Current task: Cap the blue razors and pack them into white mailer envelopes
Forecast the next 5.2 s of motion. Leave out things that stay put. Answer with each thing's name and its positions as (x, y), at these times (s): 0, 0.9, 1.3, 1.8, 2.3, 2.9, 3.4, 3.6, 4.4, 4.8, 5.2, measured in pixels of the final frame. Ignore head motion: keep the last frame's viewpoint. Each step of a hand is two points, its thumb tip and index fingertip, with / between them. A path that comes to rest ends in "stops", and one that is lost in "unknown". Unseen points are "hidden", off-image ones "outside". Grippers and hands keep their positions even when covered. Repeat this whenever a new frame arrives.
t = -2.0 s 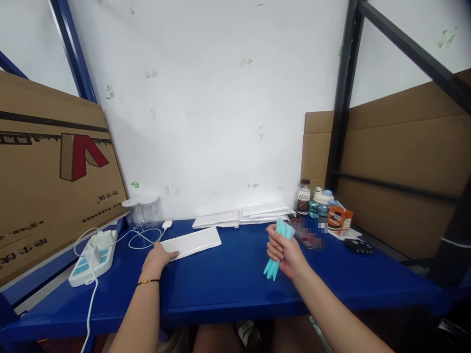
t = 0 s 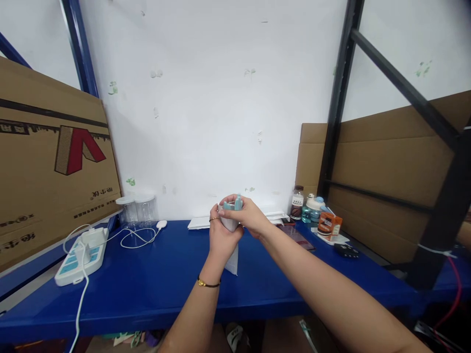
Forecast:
white mailer envelope: (231, 240) (231, 236) (229, 245) (243, 233) (256, 210) (259, 207) stops
white mailer envelope: (200, 221) (200, 221) (200, 221) (200, 221) (200, 221) (202, 202) (224, 217) (222, 216) (215, 208) (197, 198) (185, 209)
left hand: (240, 225)/(220, 204) (229, 225)/(230, 223) (240, 232)/(245, 235) (223, 222)/(230, 223) (206, 217)/(206, 216) (212, 217)/(215, 220) (211, 206)/(217, 205) (212, 204)/(215, 204) (208, 195)/(210, 194) (192, 185)/(195, 184) (162, 197)/(170, 191)
right hand: (221, 214)/(223, 206) (243, 218)/(239, 204) (251, 220)/(246, 213) (263, 222)/(266, 228) (270, 200)/(271, 198) (226, 209)/(223, 209) (243, 225)/(240, 227) (248, 221)/(246, 225) (235, 250)/(232, 238) (235, 247)/(230, 239) (239, 241)/(233, 237)

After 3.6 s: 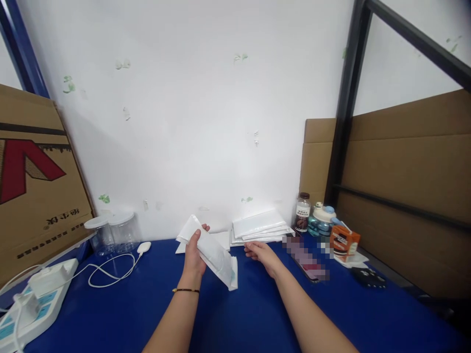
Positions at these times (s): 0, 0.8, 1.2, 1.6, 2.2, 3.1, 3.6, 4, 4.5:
white mailer envelope: (210, 251) (201, 240) (175, 230) (163, 240) (194, 240) (147, 278) (162, 277) stops
bunch of blue razors: hidden (234, 272) (226, 270) (236, 270) (237, 270) (241, 269) (244, 268) (246, 277) (247, 278)
left hand: (199, 230)/(204, 227) (193, 219)/(198, 216) (169, 211)/(176, 205) (130, 229)/(144, 217) (181, 223)/(190, 216) (190, 279)/(189, 250) (241, 283)/(236, 255) (245, 287)/(245, 263) (247, 289)/(244, 268)
right hand: (247, 244)/(244, 248) (231, 287)/(227, 268) (231, 283)/(225, 270) (236, 272)/(229, 265) (236, 273)/(229, 265) (257, 251)/(251, 238) (257, 287)/(252, 255) (257, 285)/(247, 270) (267, 250)/(259, 245)

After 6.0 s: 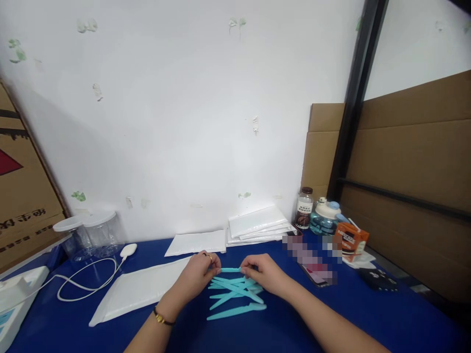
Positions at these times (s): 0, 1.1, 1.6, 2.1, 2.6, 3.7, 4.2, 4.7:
blue razor: (230, 270) (232, 260) (232, 260) (232, 260) (232, 260) hidden hidden hidden
left hand: (219, 269)/(219, 271) (225, 269)/(225, 273) (229, 275)/(227, 271) (223, 265)/(221, 265) (232, 282)/(230, 279) (227, 270)/(225, 269) (230, 282)/(227, 282) (231, 283)/(228, 277)
right hand: (243, 269)/(243, 274) (257, 265)/(260, 267) (255, 274)/(255, 272) (258, 265)/(260, 267) (254, 281)/(254, 281) (258, 274)/(259, 271) (256, 288)/(259, 284) (255, 274)/(254, 270)

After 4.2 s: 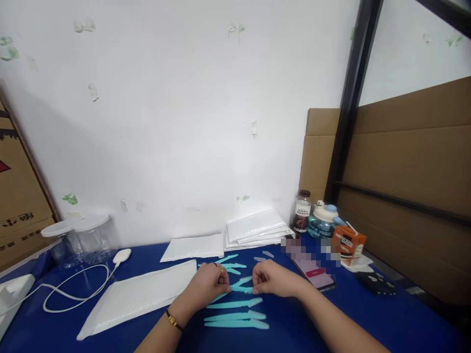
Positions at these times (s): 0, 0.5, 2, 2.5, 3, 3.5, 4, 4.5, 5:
blue razor: (236, 325) (236, 325) (236, 325) (236, 325) (236, 325) (236, 325) (245, 294) (240, 289) (239, 279)
blue razor: (235, 317) (235, 317) (235, 317) (241, 296) (239, 274) (230, 273) hidden hidden hidden
blue razor: (234, 305) (234, 305) (225, 268) hidden hidden hidden hidden hidden hidden
clear razor cap: hidden hidden hidden hidden hidden hidden (258, 293) (268, 294) (268, 294)
left hand: (229, 289)/(225, 288) (229, 289)/(226, 283) (220, 276)/(219, 269) (230, 297)/(229, 298) (229, 276)/(227, 278) (227, 280)/(224, 274) (236, 299)/(234, 298) (229, 292)/(225, 294) (232, 286)/(227, 288)
right hand: (255, 294)/(258, 290) (254, 279)/(253, 276) (263, 269)/(264, 263) (254, 290)/(256, 289) (255, 277)/(257, 281) (265, 261)/(264, 262) (260, 305)/(261, 302) (270, 263)/(270, 265) (272, 254)/(270, 256)

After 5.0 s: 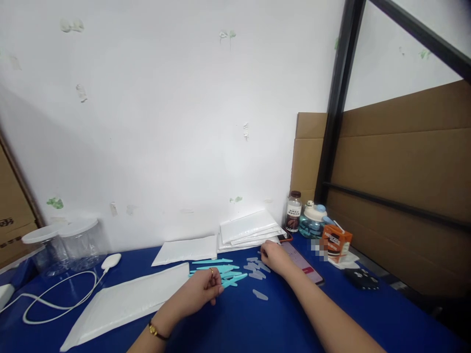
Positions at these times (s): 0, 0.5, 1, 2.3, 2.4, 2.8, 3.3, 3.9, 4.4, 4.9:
blue razor: (231, 280) (225, 269) (225, 269) (226, 312) stops
blue razor: hidden hidden hidden (218, 285) (217, 284) (217, 294) (219, 298) (214, 303) stops
blue razor: hidden hidden hidden hidden hidden hidden hidden (222, 277) (224, 284) (227, 286)
clear razor cap: (260, 295) (260, 295) (260, 295) (256, 296) (253, 298) (239, 291) (232, 298) (233, 303) stops
clear razor cap: (261, 253) (252, 250) (243, 261) (246, 316) stops
clear razor cap: hidden hidden hidden hidden hidden hidden hidden (255, 278) (251, 281) (241, 285)
left hand: (224, 287)/(219, 290) (219, 267)/(215, 281) (218, 268)/(217, 278) (219, 293)/(221, 292) (215, 287)/(219, 283) (219, 290)/(219, 288) (227, 296)/(225, 295) (210, 277)/(211, 276) (215, 284)/(215, 281) (217, 287)/(218, 288)
right hand: (265, 254)/(263, 257) (254, 248)/(253, 249) (247, 256)/(244, 259) (262, 295)/(262, 294) (264, 299)/(262, 298) (252, 290)/(251, 293) (251, 296)/(246, 298) (264, 273)/(261, 274) (255, 280)/(255, 283) (250, 286)/(249, 288)

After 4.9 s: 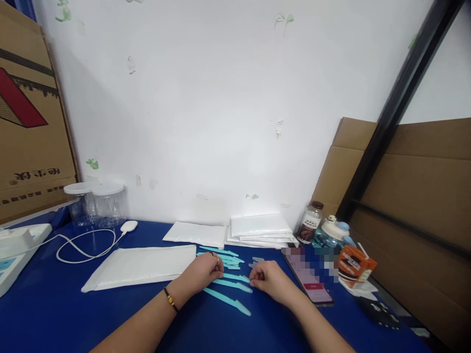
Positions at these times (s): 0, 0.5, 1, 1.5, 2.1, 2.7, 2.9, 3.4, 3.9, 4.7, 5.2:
blue razor: (233, 277) (230, 286) stops
blue razor: hidden (227, 265) (228, 269) (231, 272) (236, 281) (228, 279) stops
blue razor: hidden hidden hidden hidden hidden (226, 260) (228, 267) (233, 275) (228, 275) stops
blue razor: hidden hidden hidden hidden hidden hidden hidden hidden (226, 262) (231, 268) (228, 274)
clear razor cap: (247, 279) (250, 290) stops
clear razor cap: hidden hidden (253, 274) (245, 273) (244, 282) stops
clear razor cap: hidden hidden hidden hidden hidden (251, 268) (247, 270) (243, 276) stops
clear razor cap: hidden hidden hidden hidden hidden hidden hidden hidden (256, 263) (244, 269) (247, 277)
left hand: (221, 275)/(221, 276) (221, 271)/(224, 268) (221, 266)/(218, 272) (224, 268)/(223, 275) (229, 275)/(229, 280) (220, 258)/(216, 265) (223, 262)/(217, 270) (227, 270)/(225, 277) (216, 261)/(216, 262) (218, 266)/(220, 267) (216, 257)/(221, 251)
right hand: (254, 283)/(252, 285) (271, 268)/(268, 271) (264, 276)/(258, 280) (257, 274)/(254, 280) (254, 279)/(251, 285) (258, 270)/(254, 273) (254, 269)/(253, 275) (249, 274)/(248, 279) (261, 266)/(262, 268) (250, 268)/(248, 273) (270, 259)/(267, 262)

